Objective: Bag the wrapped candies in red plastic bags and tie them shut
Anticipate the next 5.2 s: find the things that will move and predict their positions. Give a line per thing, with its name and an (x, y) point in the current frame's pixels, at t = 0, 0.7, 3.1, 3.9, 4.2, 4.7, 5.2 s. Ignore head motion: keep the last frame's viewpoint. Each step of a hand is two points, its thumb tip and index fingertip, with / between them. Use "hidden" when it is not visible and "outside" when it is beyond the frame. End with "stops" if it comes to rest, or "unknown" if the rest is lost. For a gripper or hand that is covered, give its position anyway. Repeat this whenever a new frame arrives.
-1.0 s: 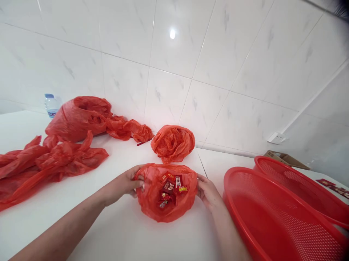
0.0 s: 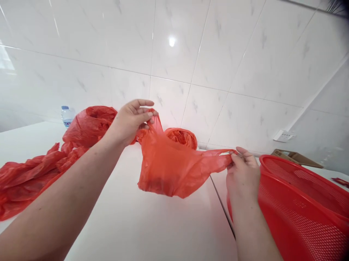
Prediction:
red plastic bag of candies: (172, 168) (169, 174) (172, 192) (161, 186) (152, 184) stops
right hand: (231, 153)/(237, 148) (188, 166)/(192, 154) (185, 162)/(166, 165) (185, 173)/(184, 170) (189, 197)/(183, 194) (189, 199)/(185, 204) (229, 119)/(223, 112)

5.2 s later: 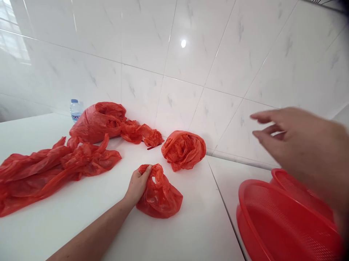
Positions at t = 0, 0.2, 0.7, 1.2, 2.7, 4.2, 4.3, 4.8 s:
red plastic bag of candies: (159, 194) (164, 197) (168, 207) (173, 207) (178, 191) (179, 199) (178, 199) (176, 204)
left hand: (154, 166)/(155, 174) (157, 168)/(162, 172) (164, 174)/(167, 175) (171, 181)/(177, 177) (161, 173)/(161, 172) (171, 185)/(172, 184) (171, 186)/(172, 181) (167, 178)/(169, 188)
right hand: (259, 132)/(250, 123) (212, 158)/(210, 149) (167, 193)/(168, 189) (176, 184)/(172, 177) (204, 177)/(203, 173) (193, 179)/(190, 173) (191, 179)/(189, 174) (191, 180)/(187, 179)

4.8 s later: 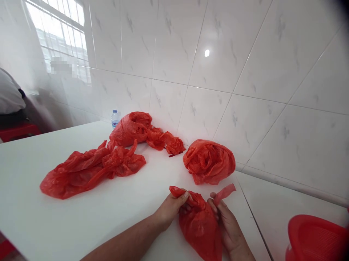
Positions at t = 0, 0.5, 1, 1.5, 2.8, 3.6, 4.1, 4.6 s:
red plastic bag of candies: (200, 225) (201, 227) (200, 225) (198, 228) (123, 190) (114, 185) stops
red plastic bag: hidden hidden hidden hidden hidden hidden (211, 215) (206, 206)
left hand: (190, 191)/(192, 202) (190, 193)/(191, 203) (191, 192)/(192, 200) (203, 187)/(201, 189) (129, 185)/(132, 168) (202, 174)/(209, 169) (198, 171)/(203, 169) (206, 200)/(207, 196)
right hand: (217, 198)/(212, 196) (216, 199)/(211, 197) (218, 194)/(208, 193) (201, 197)/(194, 187) (198, 184)/(194, 177) (202, 187)/(198, 183) (233, 248)/(230, 244) (216, 252)/(203, 228)

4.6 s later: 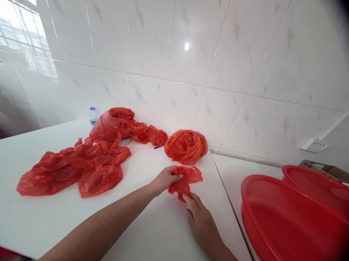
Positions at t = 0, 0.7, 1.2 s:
red plastic bag: (184, 181) (180, 178) (178, 197)
left hand: (183, 175)/(185, 173) (168, 173)/(168, 169) (171, 173)/(174, 173)
right hand: (192, 211)/(182, 197) (201, 183)/(203, 184) (182, 186)/(182, 177)

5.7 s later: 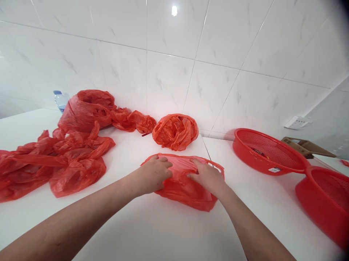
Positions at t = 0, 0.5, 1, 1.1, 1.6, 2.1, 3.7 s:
red plastic bag: (183, 181) (172, 180) (173, 177) (171, 176) (169, 178) (165, 177) (176, 185)
red plastic basket: (268, 152) (268, 152) (268, 150) (268, 149) (256, 152) (287, 212) (287, 212)
left hand: (159, 183)/(163, 184) (153, 167)/(156, 166) (163, 206)/(175, 205) (170, 209)/(180, 208) (171, 206)/(184, 200) (172, 206)/(181, 200) (175, 209)/(185, 207)
right hand: (191, 175)/(191, 162) (202, 173)/(196, 169) (264, 162)/(266, 153) (261, 162)/(261, 154) (249, 165)/(246, 157) (347, 233)/outside outside/(281, 254)

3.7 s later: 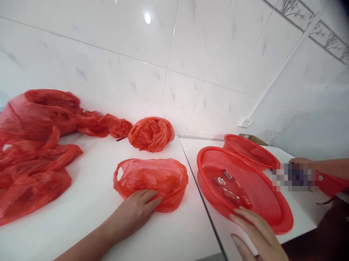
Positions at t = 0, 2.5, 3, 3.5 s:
red plastic bag: (153, 183) hidden (151, 189) (160, 189)
handful of dark red wrapped candies: (225, 184) hidden hidden (208, 156)

